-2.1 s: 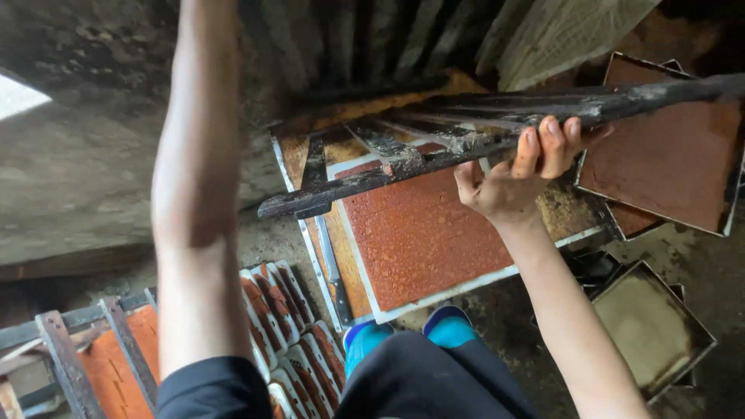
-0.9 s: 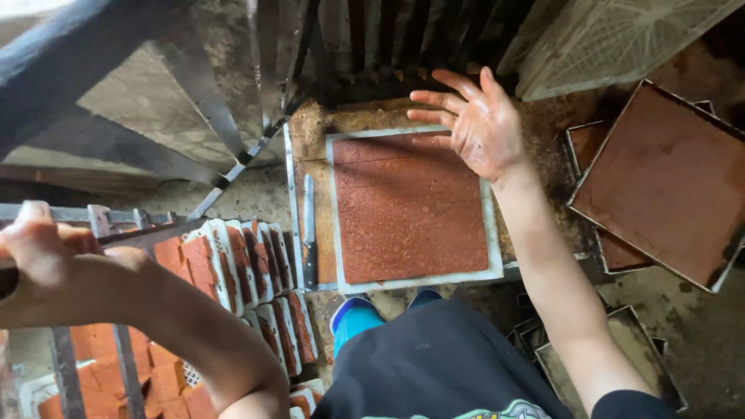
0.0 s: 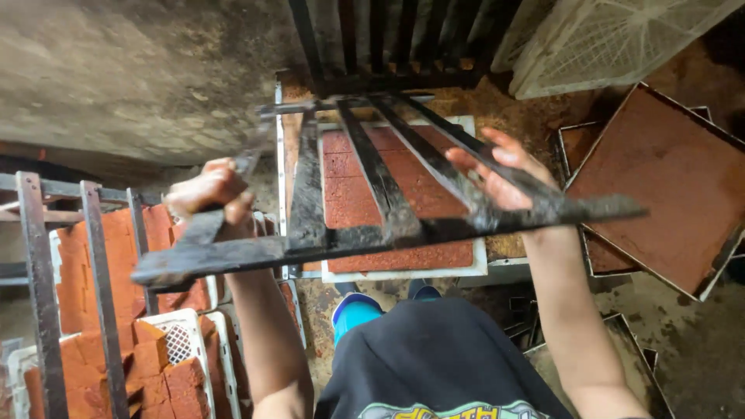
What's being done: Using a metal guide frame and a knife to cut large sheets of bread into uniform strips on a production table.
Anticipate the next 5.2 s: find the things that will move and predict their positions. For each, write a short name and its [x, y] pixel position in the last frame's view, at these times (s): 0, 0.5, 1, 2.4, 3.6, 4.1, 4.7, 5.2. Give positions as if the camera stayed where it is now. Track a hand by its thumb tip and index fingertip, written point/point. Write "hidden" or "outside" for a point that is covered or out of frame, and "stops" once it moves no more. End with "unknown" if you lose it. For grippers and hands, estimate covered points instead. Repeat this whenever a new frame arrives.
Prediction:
dark five-bar guide frame: [378, 186] [382, 206] [383, 204] [390, 199] stops
black-handled knife: [295, 220] [295, 220] [295, 220] [295, 220] [344, 157] [345, 166] [347, 202] [349, 245]
left hand: [255, 196]/[246, 211] [269, 273]/[280, 266] [324, 297]/[318, 292] [328, 282]/[319, 270] [348, 173]/[340, 178] [351, 175]/[334, 180] [352, 208]/[334, 210] [354, 257]/[348, 267]
right hand: [496, 153]/[479, 128] [466, 249]/[468, 205] [449, 263]/[456, 233] [444, 256]/[460, 249] [370, 271]/[362, 225] [368, 269]/[362, 226] [368, 276]/[365, 233] [369, 269]/[362, 230]

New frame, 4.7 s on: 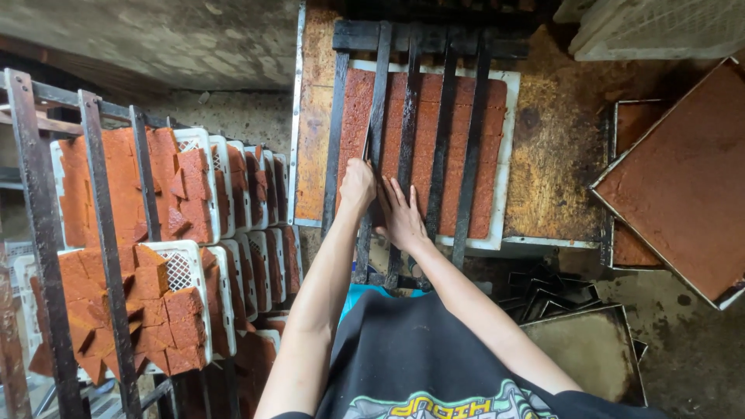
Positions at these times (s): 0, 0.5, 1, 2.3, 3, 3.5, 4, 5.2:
black-handled knife: [365, 151] [361, 198] [355, 249] [364, 146] [347, 243] [400, 99] [399, 114] [380, 275]
left hand: [369, 159]/[349, 158] [364, 211]/[356, 219] [356, 268]/[352, 277] [372, 164]/[359, 163] [352, 273]/[342, 282] [405, 122]/[395, 120] [401, 134]/[380, 126] [382, 297]/[374, 305]
right hand: [375, 232]/[378, 187] [377, 225]/[376, 184] [374, 226]/[379, 183] [374, 227]/[378, 183] [392, 227]/[392, 179] [406, 235]/[412, 177] [410, 230]/[411, 179] [404, 226]/[407, 182]

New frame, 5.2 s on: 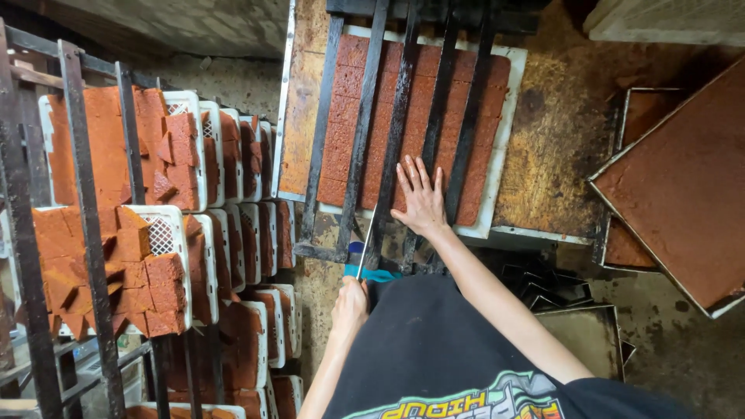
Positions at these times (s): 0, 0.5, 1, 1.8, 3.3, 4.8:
black-handled knife: [363, 258] [352, 272] [396, 83] [360, 270] [432, 91] [407, 197]
left hand: [363, 280]/[355, 288] [351, 299]/[341, 310] [399, 106]/[393, 111] [359, 295]/[351, 305] [429, 105]/[416, 93] [418, 218]/[391, 206]
right hand: [391, 211]/[397, 164] [388, 210]/[396, 162] [394, 214]/[400, 165] [390, 214]/[398, 166] [425, 225]/[433, 175] [421, 219]/[431, 171]

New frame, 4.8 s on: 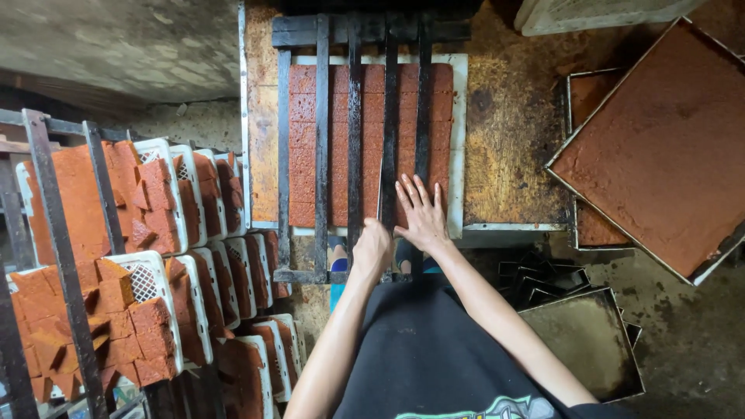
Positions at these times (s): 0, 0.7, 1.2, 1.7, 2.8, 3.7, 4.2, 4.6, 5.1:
black-handled knife: [380, 209] [376, 298] [350, 141] [382, 132] [406, 104] [412, 139] [400, 233] [396, 261] [394, 267]
left hand: [393, 229]/[366, 220] [371, 317]/[365, 317] [357, 175]/[356, 178] [384, 158]/[380, 149] [410, 106]/[402, 96] [414, 153]/[399, 140] [408, 248]/[398, 236] [401, 282]/[387, 269] [394, 287]/[383, 274]
right hand: [394, 229]/[395, 182] [396, 226]/[398, 183] [396, 227]/[397, 181] [395, 226]/[396, 182] [425, 236]/[424, 188] stops

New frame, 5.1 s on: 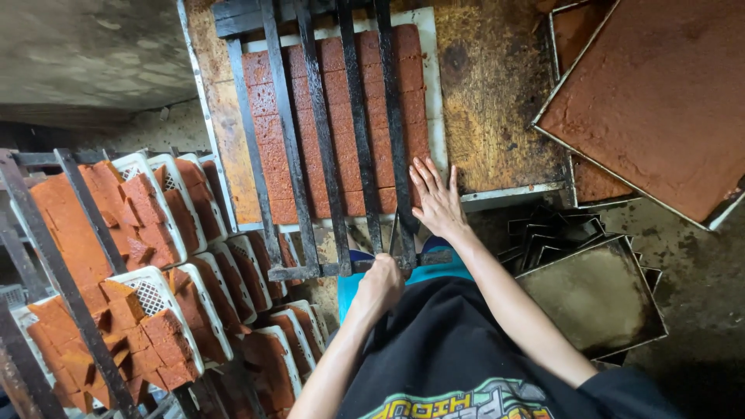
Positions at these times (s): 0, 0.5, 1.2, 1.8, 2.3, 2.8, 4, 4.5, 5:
dark five-bar guide frame: [326, 134] [326, 134] [326, 134] [326, 134] [326, 134] [326, 134] [292, 155] [290, 41] outside
black-handled knife: [390, 249] [385, 243] [357, 137] [378, 76] [393, 234] [285, 215] [39, 310] [156, 216] [194, 186]
left hand: [392, 269]/[380, 258] [382, 263]/[377, 258] [366, 163]/[357, 158] [388, 77]/[391, 82] [397, 259]/[394, 243] [297, 237]/[302, 241] [62, 313]/[66, 313] [177, 228]/[163, 224] [218, 213]/[221, 211]
right hand: [412, 210]/[409, 166] [412, 209]/[409, 166] [395, 217]/[395, 159] [414, 214]/[405, 167] [414, 212]/[407, 174] [383, 228]/[364, 196] [328, 283]/[281, 303] unknown

